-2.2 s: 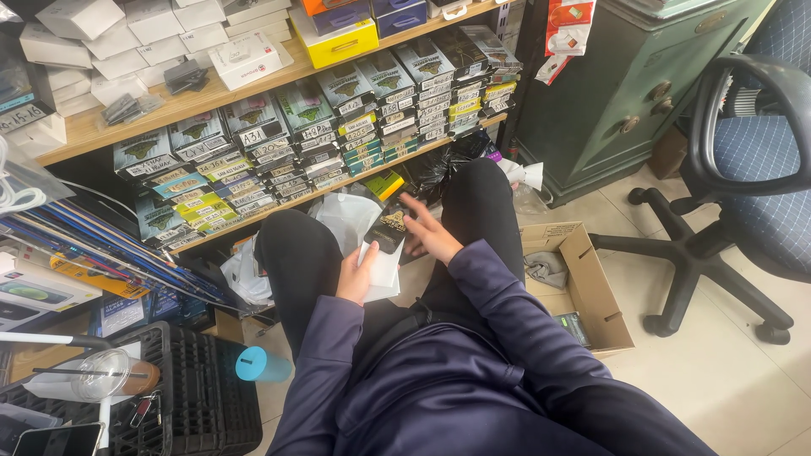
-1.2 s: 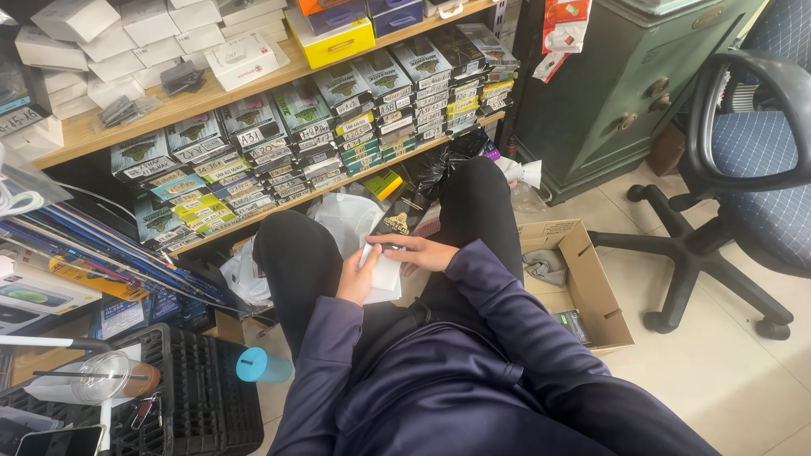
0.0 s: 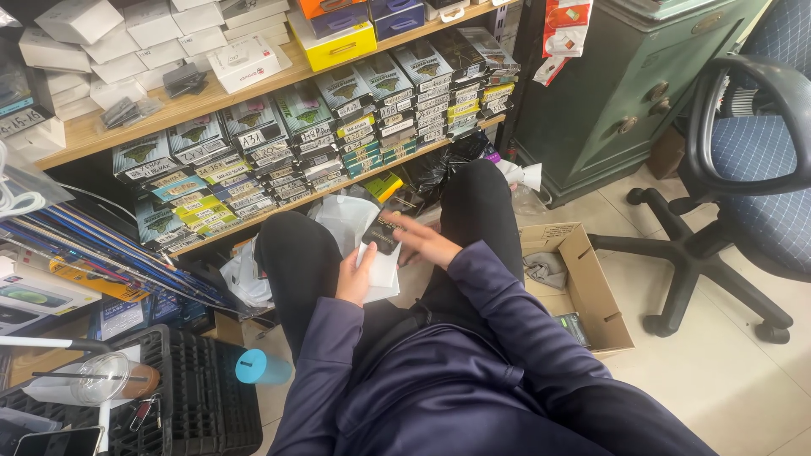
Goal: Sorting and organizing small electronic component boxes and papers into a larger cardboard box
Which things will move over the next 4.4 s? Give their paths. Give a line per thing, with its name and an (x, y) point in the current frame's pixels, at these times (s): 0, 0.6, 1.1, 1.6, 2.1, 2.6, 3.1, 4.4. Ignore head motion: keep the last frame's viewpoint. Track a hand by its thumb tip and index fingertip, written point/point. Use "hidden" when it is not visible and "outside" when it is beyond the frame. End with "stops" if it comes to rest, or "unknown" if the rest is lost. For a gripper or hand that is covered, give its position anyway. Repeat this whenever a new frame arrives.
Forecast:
right hand: (392, 230)/(382, 214) (404, 219)/(405, 192) (411, 214)/(412, 192) (384, 255)/(370, 255) (408, 214)/(413, 190) (389, 238)/(372, 230) (388, 242)/(376, 228) (398, 224)/(394, 200)

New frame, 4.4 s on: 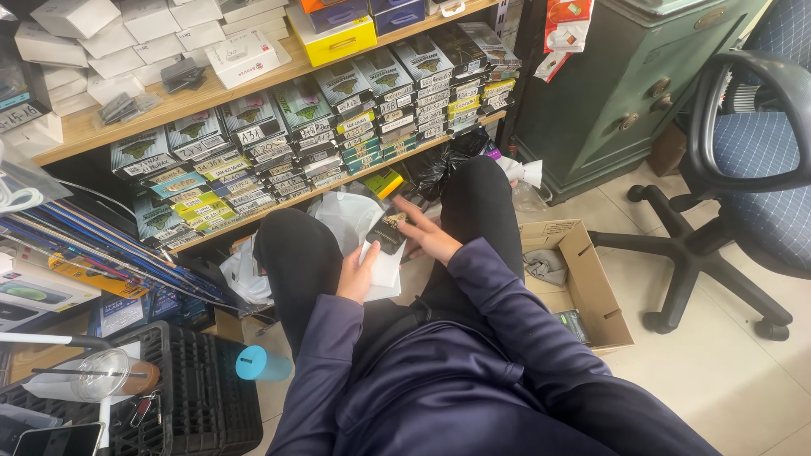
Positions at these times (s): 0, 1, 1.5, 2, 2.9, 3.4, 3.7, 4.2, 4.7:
black and gold screen protector: (390, 228) (385, 222) (378, 218) (387, 222) (397, 224) (392, 228) (395, 221) (399, 228) (419, 195)
left hand: (390, 241)/(395, 251) (374, 242)/(380, 246) (367, 239)/(374, 244) (385, 239)/(391, 251) (394, 241)/(398, 254) (392, 241)/(396, 254) (390, 239)/(396, 253) (386, 239)/(395, 246) (386, 244)/(389, 249)
right hand: (397, 222)/(394, 197) (388, 242)/(373, 238) (385, 253)/(369, 242) (403, 218)/(399, 197) (406, 215)/(415, 187) (398, 220)/(385, 204) (416, 204)/(427, 190) (397, 220)/(399, 225) (427, 192)/(423, 196)

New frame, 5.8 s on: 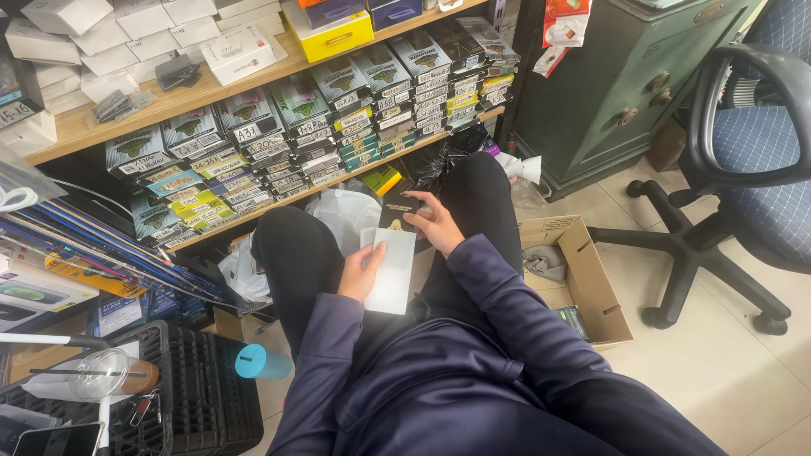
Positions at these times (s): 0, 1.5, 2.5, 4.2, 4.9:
stack of white paper sleeves: (385, 271) (377, 258) (378, 261) (376, 258) (388, 262)
black and gold screen protector: (400, 214) (567, 246) (520, 299) hidden hidden
left hand: (389, 243)/(390, 243) (375, 236)/(398, 238) (375, 238)/(397, 241) (372, 237)/(393, 232) (393, 250)/(384, 228)
right hand: (405, 216)/(407, 195) (598, 243)/(604, 243) (530, 300)/(530, 300) unknown

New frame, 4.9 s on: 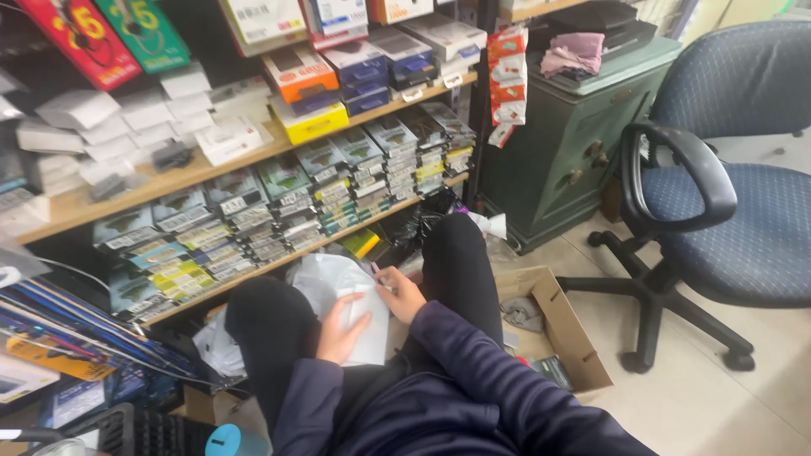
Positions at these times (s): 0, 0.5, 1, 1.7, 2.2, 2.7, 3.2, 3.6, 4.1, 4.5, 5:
black and gold screen protector: hidden hidden hidden (385, 270) (378, 280) (364, 291) (373, 284) (368, 282) (362, 289) (370, 284) (362, 285)
left hand: (371, 312)/(361, 292) (368, 310)/(369, 308) (377, 316)/(373, 319) (369, 311)/(372, 318) (362, 307)/(368, 311) (368, 301)/(371, 318) (372, 302)/(376, 317) (358, 302)/(362, 312) (363, 301)/(366, 316) (370, 301)/(373, 317) (357, 300)/(361, 315)
right hand: (376, 286)/(376, 275) (386, 268)/(379, 279) (372, 288)/(374, 293) (397, 256)/(399, 277) (392, 262)/(386, 270) (376, 276)/(364, 260) (387, 267)/(384, 247) (358, 300)/(346, 295) (363, 290)/(353, 274) (377, 273)/(376, 253) (365, 287)/(352, 282)

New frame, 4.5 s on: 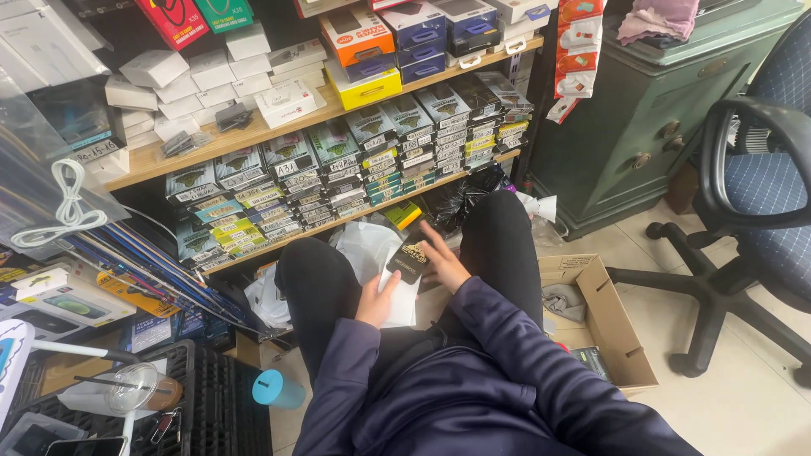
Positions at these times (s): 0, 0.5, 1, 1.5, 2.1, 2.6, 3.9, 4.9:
black and gold screen protector: (413, 253) (404, 254) (397, 247) (410, 251) (396, 252) (406, 252) (408, 256) (418, 262)
left hand: (413, 270)/(414, 286) (399, 268)/(402, 283) (392, 265)/(396, 276) (409, 267)/(412, 281) (396, 263)/(401, 276) (395, 269)/(398, 281) (406, 269)/(408, 282) (403, 267)/(409, 281)
right hand: (420, 243)/(420, 223) (407, 256)/(395, 250) (404, 266)/(392, 257) (422, 242)/(426, 222) (413, 252)/(402, 249) (399, 267)/(385, 259) (408, 253)/(398, 243) (423, 245)/(420, 248)

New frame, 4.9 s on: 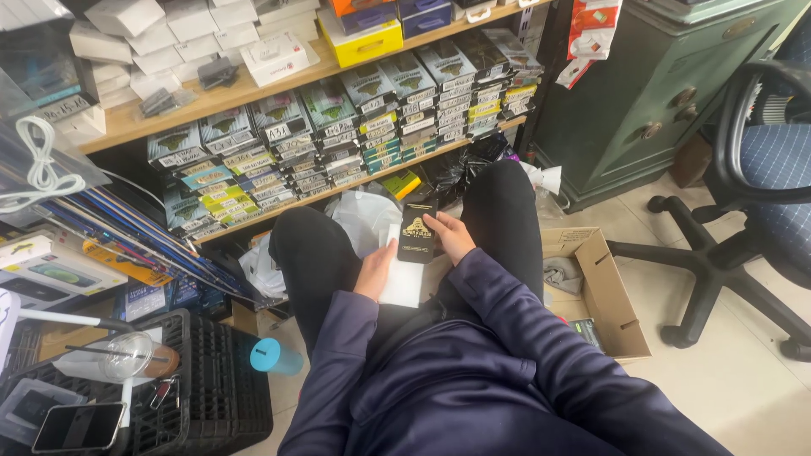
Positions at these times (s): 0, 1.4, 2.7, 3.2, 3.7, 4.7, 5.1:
stack of white paper sleeves: (400, 279) (403, 273) (394, 264) (393, 260) (394, 260) (396, 265) (407, 271)
black and gold screen protector: (417, 233) (421, 217) (472, 197) (570, 271) hidden hidden hidden
left hand: (402, 238)/(408, 252) (406, 247)/(410, 248) (394, 237)/(412, 241) (397, 240)/(417, 243) (396, 240)/(417, 244) (397, 250)/(381, 230) (411, 254)/(409, 256)
right hand: (423, 216)/(419, 218) (426, 214)/(429, 204) (496, 181)/(501, 173) (586, 269)/(591, 273) (533, 305)/(535, 299) (413, 231)/(404, 227) (419, 233)/(415, 235)

